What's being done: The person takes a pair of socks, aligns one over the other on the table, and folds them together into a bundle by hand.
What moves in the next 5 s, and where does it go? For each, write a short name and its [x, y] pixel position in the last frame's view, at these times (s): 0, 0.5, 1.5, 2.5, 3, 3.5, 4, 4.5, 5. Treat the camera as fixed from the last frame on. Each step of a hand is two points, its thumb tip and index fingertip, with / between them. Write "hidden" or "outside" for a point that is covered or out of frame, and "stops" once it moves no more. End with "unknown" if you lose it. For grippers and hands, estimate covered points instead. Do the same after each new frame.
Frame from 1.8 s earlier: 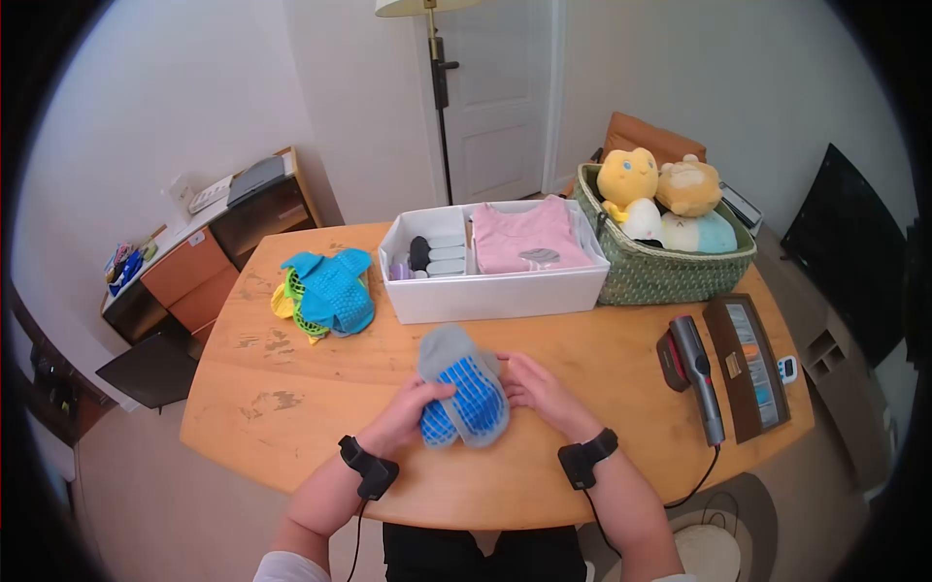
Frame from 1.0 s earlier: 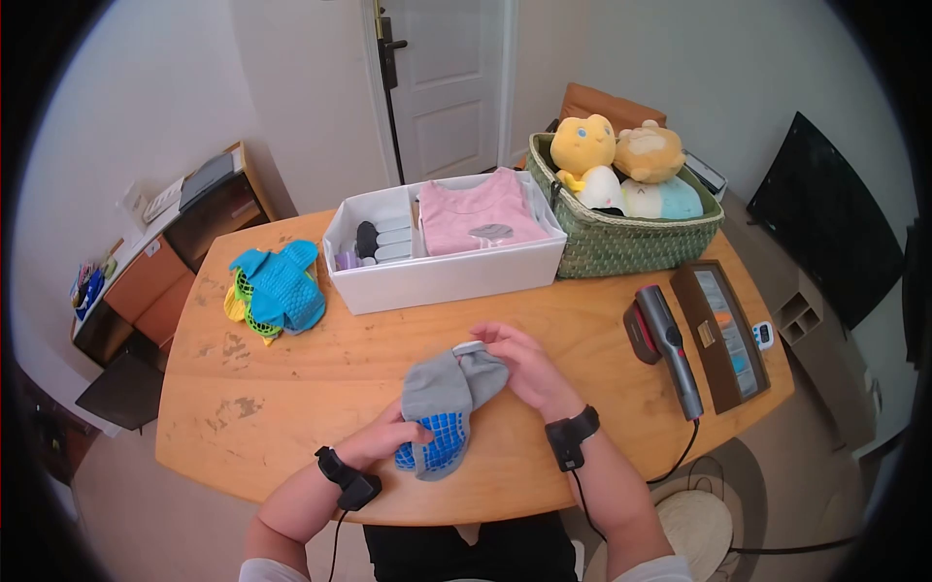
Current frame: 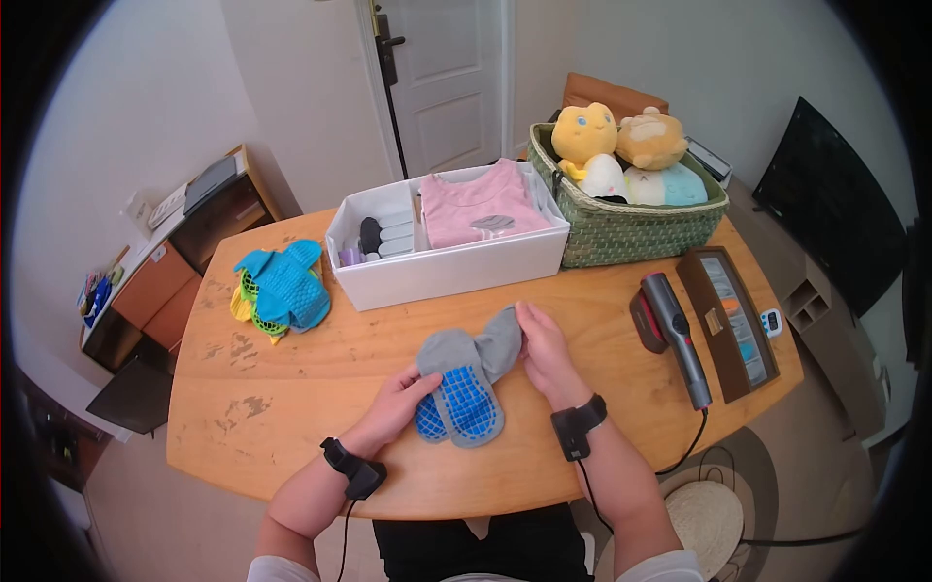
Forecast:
gray sock with blue grips: [492, 354] [486, 355] [480, 342] [483, 347] [490, 384] [480, 384] [461, 397] [454, 397] [452, 398]
gray sock with blue grips: [460, 387] [441, 385] [411, 358] [363, 351] stops
left hand: [436, 381]/[450, 371] [418, 389]/[433, 373] [380, 336]/[392, 331] [438, 398]/[436, 384] [459, 444]/[464, 437] [459, 451]/[469, 444] [434, 374]/[445, 378] [421, 365]/[437, 368] [418, 368]/[429, 369]
right hand: [517, 303]/[503, 313] [537, 302]/[519, 306] [535, 301]/[529, 297] [553, 297]/[550, 293] [521, 308]/[522, 299] [497, 332]/[510, 316] [466, 355]/[458, 335] [462, 356]/[455, 335] [461, 358]/[457, 348]

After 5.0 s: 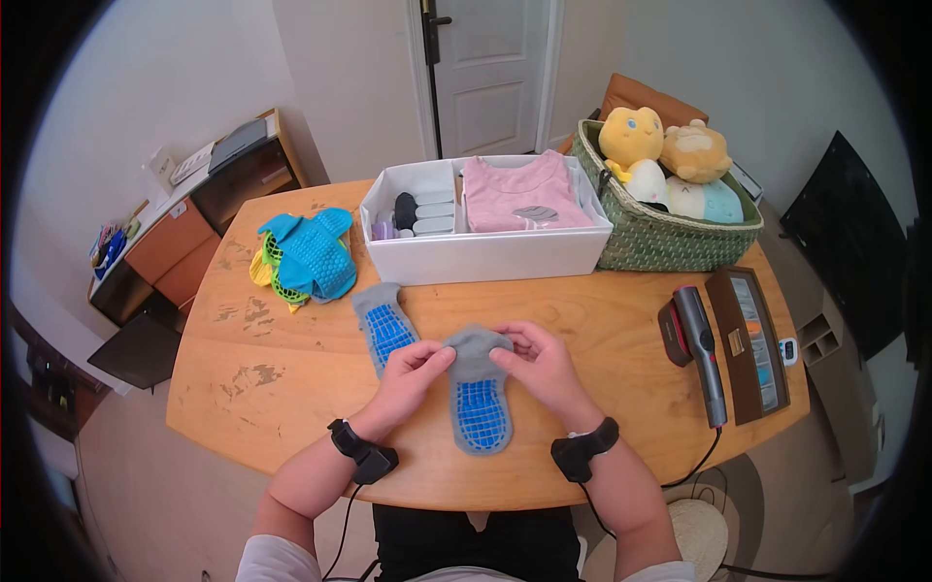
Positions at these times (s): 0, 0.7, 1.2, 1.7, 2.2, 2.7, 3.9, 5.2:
gray sock with blue grips: [479, 388] [477, 386] [525, 344] [535, 342] [535, 343] [535, 344] [532, 345] [469, 379]
gray sock with blue grips: [387, 327] [387, 327] [397, 329] [478, 414] [482, 397] [474, 389] [466, 398] [447, 394]
left hand: [447, 353]/[458, 356] [449, 352]/[458, 343] [444, 362]/[433, 353] [440, 350]/[426, 349] [457, 362]/[452, 354] [447, 353]/[448, 329] [449, 349]/[458, 337] [438, 324]/[456, 321]
right hand: [495, 349]/[491, 338] [488, 354]/[483, 338] [545, 306]/[546, 297] [551, 304]/[553, 293] [549, 304]/[552, 295] [549, 305]/[552, 295] [547, 306]/[551, 295] [472, 341]/[474, 324]

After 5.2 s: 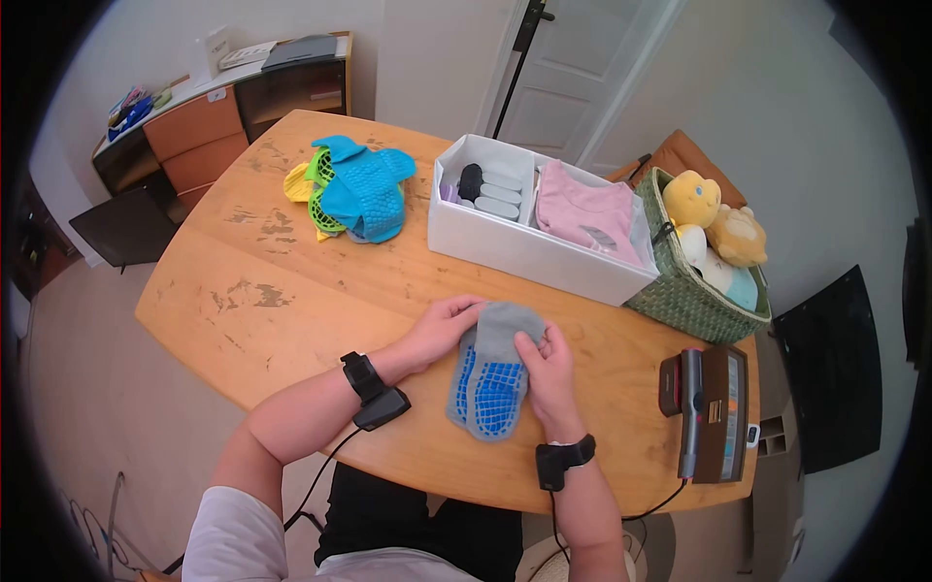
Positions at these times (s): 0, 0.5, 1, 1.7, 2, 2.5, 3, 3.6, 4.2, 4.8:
gray sock with blue grips: [499, 370] [494, 366] [486, 356] [481, 346] stops
gray sock with blue grips: [466, 377] [461, 376] [460, 361] [456, 347] stops
left hand: [484, 306]/[497, 309] [488, 313]/[497, 307] [477, 301]/[483, 294] [469, 287]/[472, 279] [468, 288]/[470, 281] [454, 280]/[450, 275] [460, 280]/[461, 277] [466, 293]/[464, 292] stops
right hand: [517, 335]/[520, 319] [502, 354]/[522, 320] [494, 391]/[497, 334] [495, 391]/[490, 344] [494, 387]/[489, 347] [495, 385]/[492, 351] [499, 384]/[500, 353] [497, 389]/[502, 374] [498, 393]/[496, 383] [492, 409]/[491, 394]

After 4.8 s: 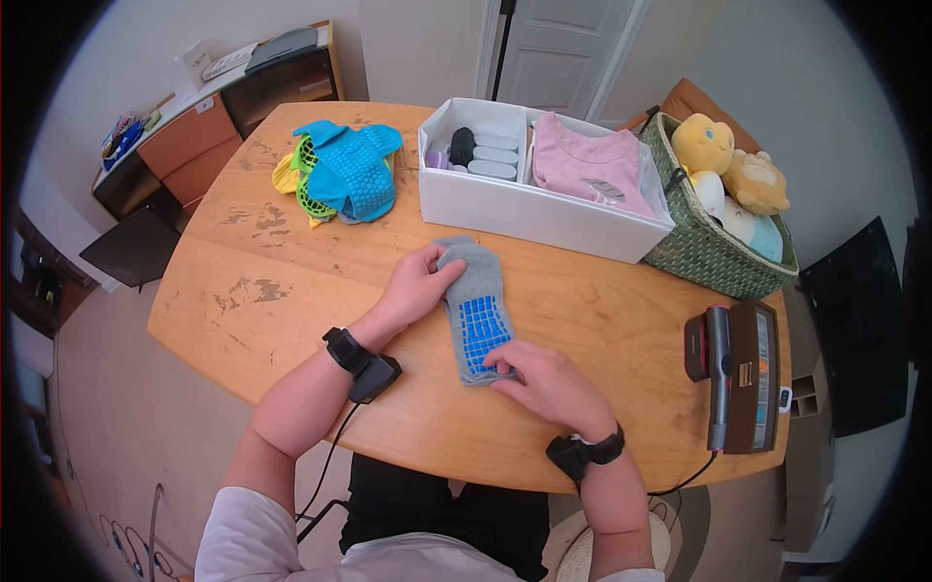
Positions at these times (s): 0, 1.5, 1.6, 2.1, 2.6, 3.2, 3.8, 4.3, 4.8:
left hand: [463, 263]/[461, 268] [459, 266]/[460, 246] [455, 261]/[455, 240] [468, 271]/[475, 256] [472, 256]/[476, 255] [459, 250]/[464, 245] [466, 268]/[465, 234] [468, 282]/[469, 269] [470, 385]/[473, 384]
right hand: [498, 385]/[496, 369] [499, 395]/[499, 387] [498, 395]/[499, 387] [497, 393]/[497, 385] [487, 403]/[486, 398] [484, 405]/[483, 402] [486, 407]/[484, 404] [484, 406]/[482, 397] [486, 404]/[486, 393]

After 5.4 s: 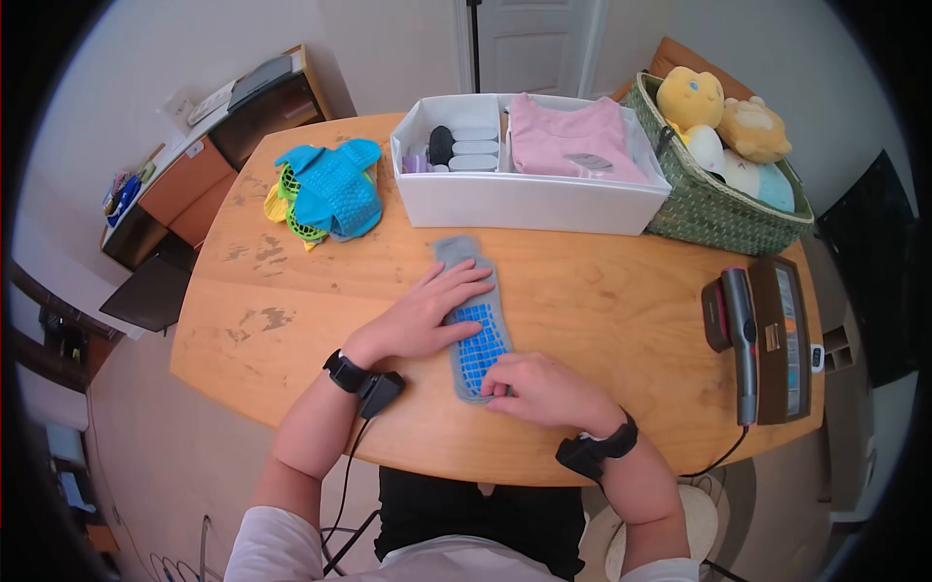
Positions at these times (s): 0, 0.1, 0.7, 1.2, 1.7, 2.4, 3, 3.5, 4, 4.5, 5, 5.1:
left hand: [472, 327]/[487, 285] [477, 322]/[493, 280] [473, 393]/[472, 383] [475, 389]/[466, 385] [477, 385]/[464, 383] [475, 380]/[471, 376] [476, 379]/[475, 374] [485, 378]/[480, 371] [481, 367]/[478, 364] [480, 370]/[476, 362] [478, 380]/[482, 369] [477, 380]/[482, 370]
right hand: [493, 404]/[493, 394] [492, 399]/[492, 388] [492, 392]/[498, 374] [511, 385]/[514, 382] [504, 380]/[514, 374] [509, 384]/[503, 378] [507, 378]/[512, 374] [516, 372]/[519, 372] [507, 366]/[508, 360] [513, 371]/[515, 359] stops

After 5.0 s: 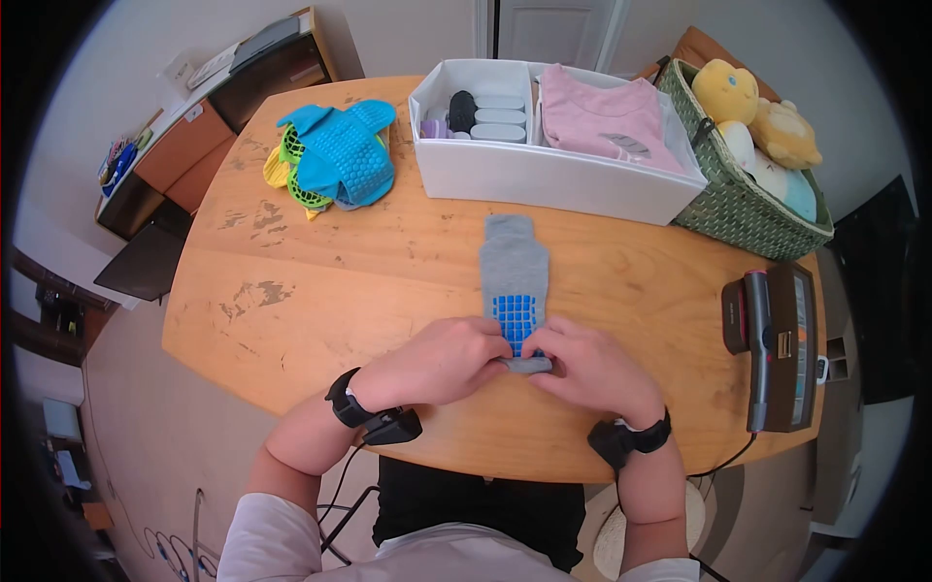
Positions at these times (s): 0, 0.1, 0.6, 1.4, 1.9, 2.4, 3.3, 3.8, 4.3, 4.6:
gray sock with blue grips: [515, 298] [514, 299] [521, 305] [520, 305] [522, 306] [519, 302] [531, 302] stops
left hand: [497, 372]/[501, 360] [496, 372]/[501, 361] [508, 372]/[506, 359] [509, 357]/[511, 345] [501, 368]/[510, 347] [498, 353]/[505, 337] [510, 351]/[510, 337] [515, 350]/[517, 329] [519, 349]/[522, 323] [510, 353]/[515, 328]
right hand: [537, 373]/[538, 359] [537, 372]/[538, 359] [538, 371]/[541, 359] [541, 351]/[542, 345] [543, 348]/[545, 340] [541, 350]/[546, 336] [545, 354]/[551, 336] stops

